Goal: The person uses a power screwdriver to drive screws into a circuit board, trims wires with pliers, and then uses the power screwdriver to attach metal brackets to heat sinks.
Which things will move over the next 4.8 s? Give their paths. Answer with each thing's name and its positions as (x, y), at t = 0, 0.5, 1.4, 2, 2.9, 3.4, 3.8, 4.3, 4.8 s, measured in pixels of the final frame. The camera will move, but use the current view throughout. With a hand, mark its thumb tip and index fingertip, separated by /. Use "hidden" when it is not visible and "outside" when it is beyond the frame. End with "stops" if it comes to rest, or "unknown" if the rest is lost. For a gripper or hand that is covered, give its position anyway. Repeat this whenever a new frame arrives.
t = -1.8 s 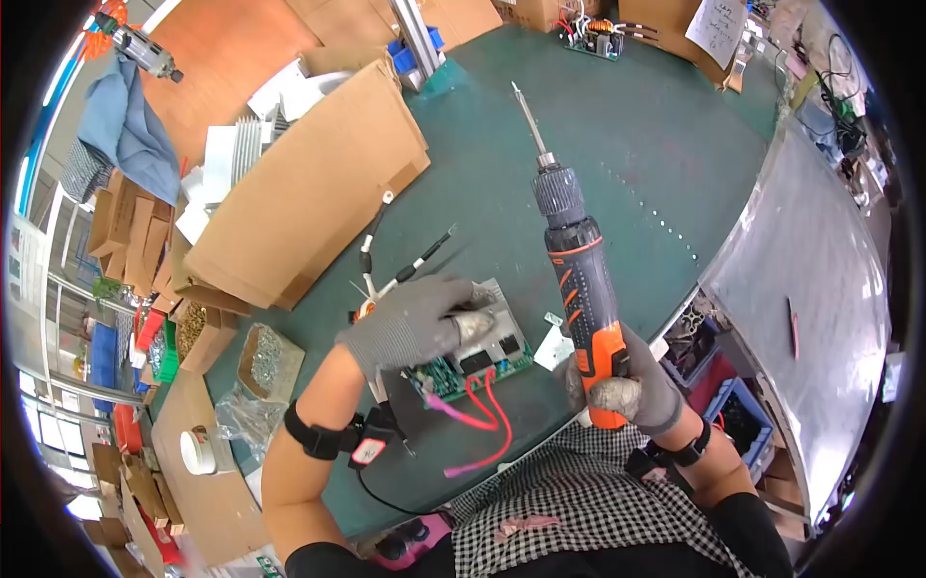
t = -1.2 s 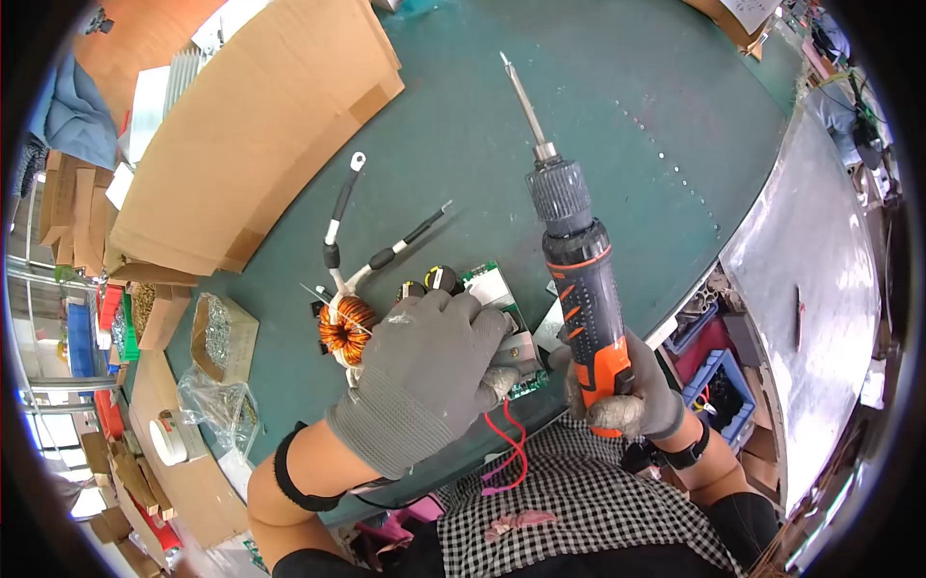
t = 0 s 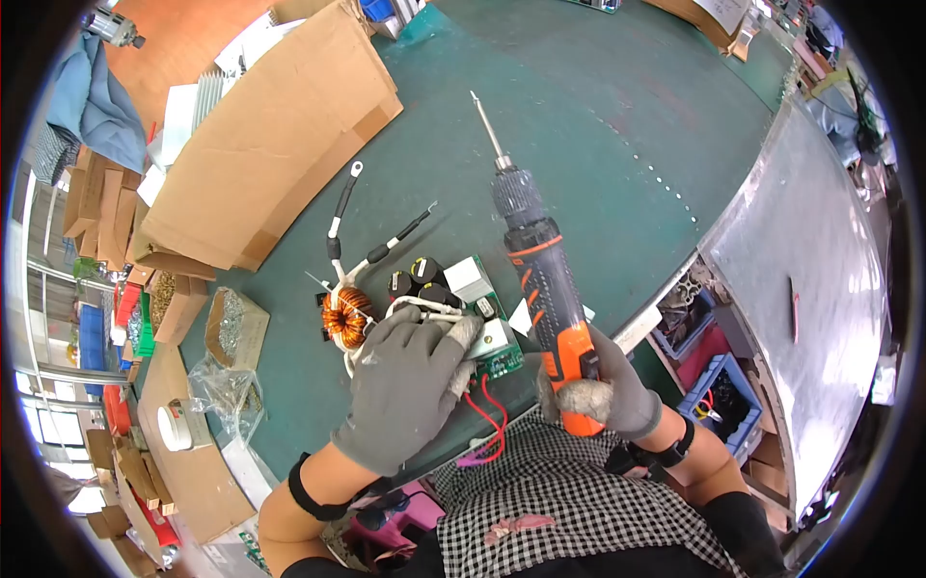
orange and black power screwdriver: (546, 282) (559, 279) (479, 138) (611, 368) (568, 374) (569, 375) (586, 369) (586, 363) (581, 356)
green circuit board with coil and wires: (434, 327) (427, 309) (401, 283) (415, 288) (397, 282) (407, 286) (412, 288) (398, 280) (402, 278)
left hand: (469, 368)/(470, 318) (462, 373)/(461, 319) (390, 245)/(397, 219) (400, 222)/(405, 208) (368, 218)/(381, 217) (388, 225)/(389, 217) (390, 223)/(394, 219) (361, 216)/(378, 219) (380, 211)/(393, 211)
right hand: (554, 404)/(544, 352) (574, 363)/(544, 344) (457, 194)/(455, 188) (644, 467)/(632, 418) (609, 457)/(588, 414) (613, 457)/(587, 419) (634, 438)/(605, 409) (626, 458)/(612, 416) (639, 455)/(620, 392)

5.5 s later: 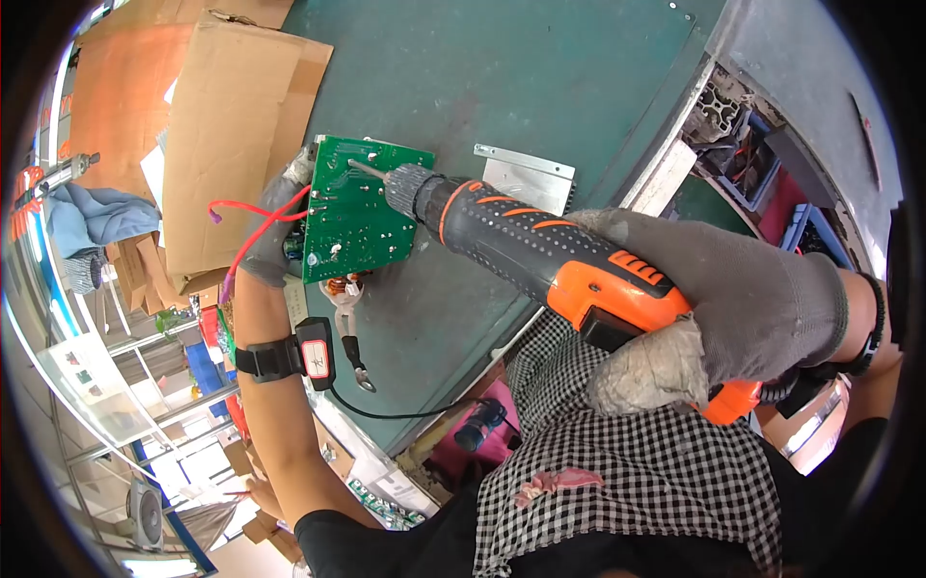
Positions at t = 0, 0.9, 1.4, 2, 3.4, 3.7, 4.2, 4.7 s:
orange and black power screwdriver: (514, 241) (525, 239) (553, 235) (564, 238) (545, 241) (548, 243) (544, 246) (531, 254)
right hand: (587, 408)/(579, 268) (608, 403)/(582, 250) (651, 390)/(605, 235) (655, 391)/(613, 251) (632, 394)/(600, 241) (633, 403)/(598, 249) (623, 407)/(597, 251) (596, 424)/(590, 253)

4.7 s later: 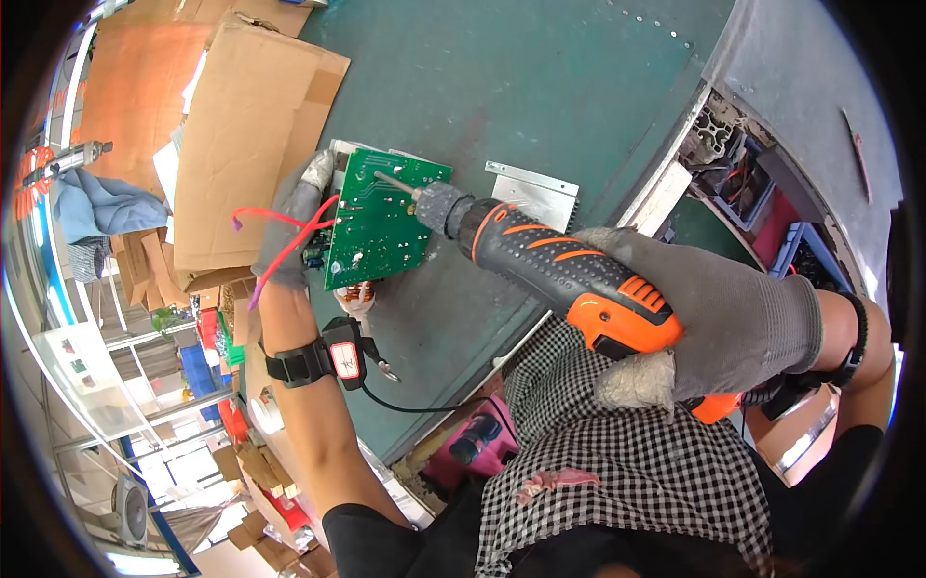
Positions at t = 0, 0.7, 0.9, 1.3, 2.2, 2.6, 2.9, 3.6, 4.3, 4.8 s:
orange and black power screwdriver: (538, 260) (596, 301) (585, 307) (581, 332) (556, 367) (530, 387) (538, 384) (571, 364) (542, 312) (528, 313)
small silver screw: hidden hidden hidden hidden hidden (315, 345) (317, 347) (350, 269) (372, 227) (361, 229)
left hand: (321, 154)/(345, 156) (288, 366)/(288, 359) (276, 353)/(273, 347) (275, 317)/(273, 315) (264, 318)/(260, 312) (314, 363)/(306, 343) (321, 361)/(313, 341) (292, 315)/(279, 293) (353, 219)/(348, 164) (352, 216)/(337, 165)
right hand: (597, 413)/(591, 262) (656, 409)/(623, 295) (643, 405)/(609, 298) (633, 445)/(599, 319) (616, 482)/(576, 339) (602, 496)/(548, 365) (608, 491)/(550, 362) (646, 485)/(586, 362) (616, 445)/(572, 315) (600, 453)/(567, 321)

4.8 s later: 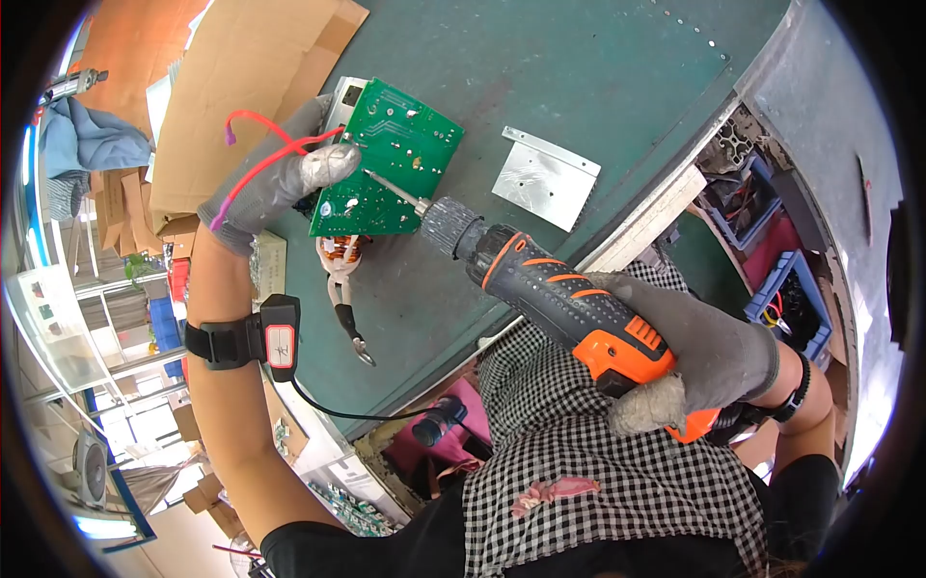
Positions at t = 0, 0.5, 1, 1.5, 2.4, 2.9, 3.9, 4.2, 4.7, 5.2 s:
orange and black power screwdriver: (543, 289) (527, 294) (563, 310) (658, 138) (598, 195) (592, 205) (497, 325) (515, 341) (537, 328) (527, 279)
green circuit board with coil and wires: (379, 162) (382, 162) (381, 160) (385, 166) (367, 149) (359, 139) (363, 143) (363, 143) (363, 143) (371, 138)
left hand: (356, 157)/(345, 106) (359, 156)/(351, 115) (373, 185)/(344, 92) (394, 225)/(365, 129) (384, 183)/(351, 150) (389, 154)/(368, 125) (295, 339)/(289, 334) (298, 279)/(325, 268) (308, 259)/(341, 247) (366, 186)/(325, 143)
right hand: (610, 451)/(579, 305) (592, 456)/(567, 322) (616, 465)/(590, 320) (695, 238)/(668, 182) (643, 281)/(621, 258) (630, 301)/(617, 265) (548, 433)/(539, 338) (556, 450)/(551, 350) (585, 441)/(577, 361) (549, 387)/(559, 337)

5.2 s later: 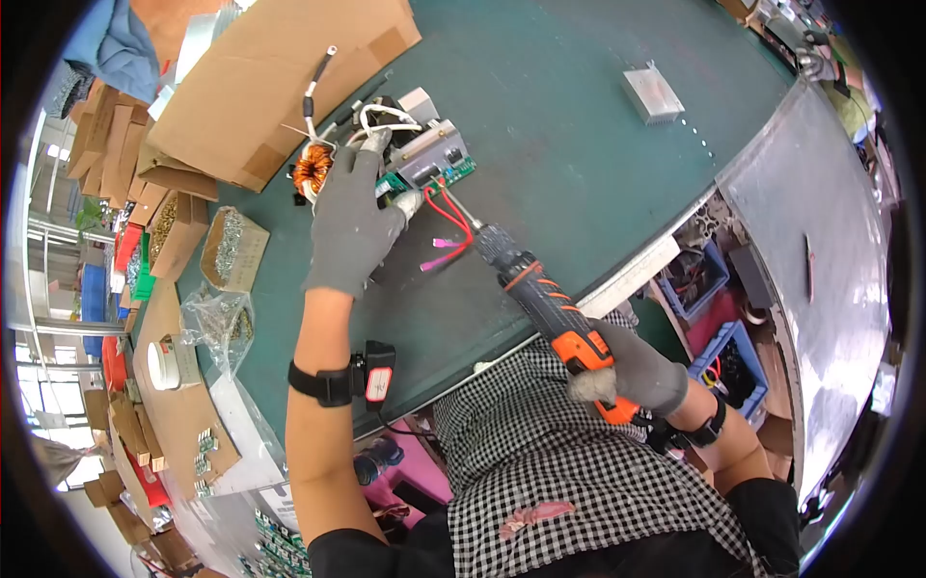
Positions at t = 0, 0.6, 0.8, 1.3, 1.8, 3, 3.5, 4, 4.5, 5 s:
orange and black power screwdriver: (546, 303) (532, 301) (525, 295) (532, 312) (533, 311) (532, 305) (530, 307) (528, 307) (525, 304) (522, 300)
left hand: (408, 191)/(381, 137) (416, 185)/(397, 147) (414, 185)/(394, 150) (422, 196)/(409, 152) unknown
right hand: (564, 398)/(563, 360) (546, 384)/(547, 352) (541, 380)/(543, 351) (548, 400)/(551, 373) (554, 396)/(550, 371) (556, 380)/(548, 363) (567, 381)/(544, 365) (552, 386)/(543, 363) (545, 387)/(537, 357) (543, 380)/(536, 361)

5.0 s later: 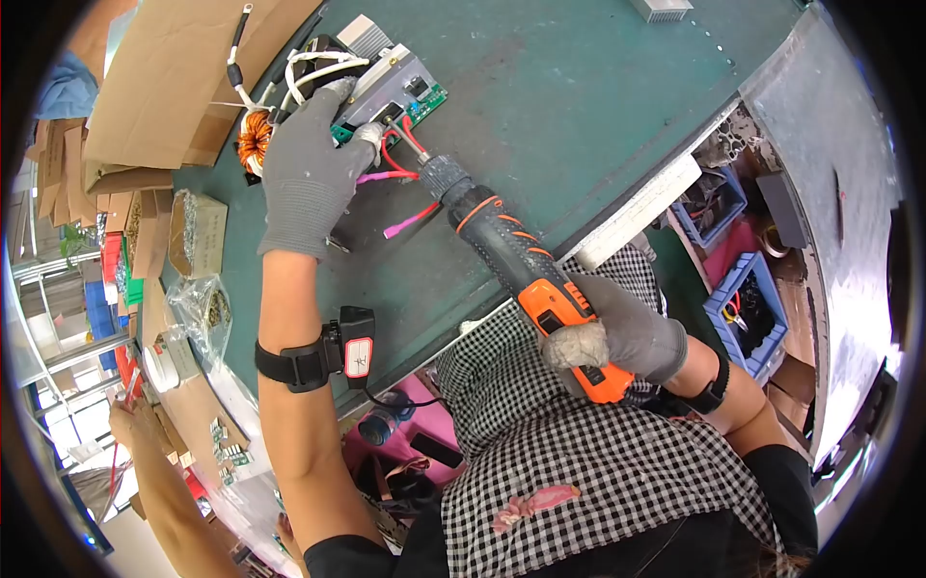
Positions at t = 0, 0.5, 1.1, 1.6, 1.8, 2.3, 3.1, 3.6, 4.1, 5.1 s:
green circuit board with coil and wires: (356, 88) (356, 88) (347, 86) (331, 89) stops
left hand: (365, 127)/(342, 86) (370, 126)/(349, 87) (370, 133)/(341, 85) (368, 140)/(340, 95) (366, 141)/(339, 95) (368, 144)/(341, 96) (369, 147)/(339, 96) (368, 145)/(339, 92) stops
right hand: (538, 354)/(532, 322) (523, 357)/(524, 320) (561, 344)/(537, 314) (563, 356)/(553, 342) (542, 354)/(540, 337) (551, 342)/(532, 327) (559, 342)/(536, 336) (584, 328)/(534, 336) (599, 393)/(547, 351) (595, 315)/(543, 337)

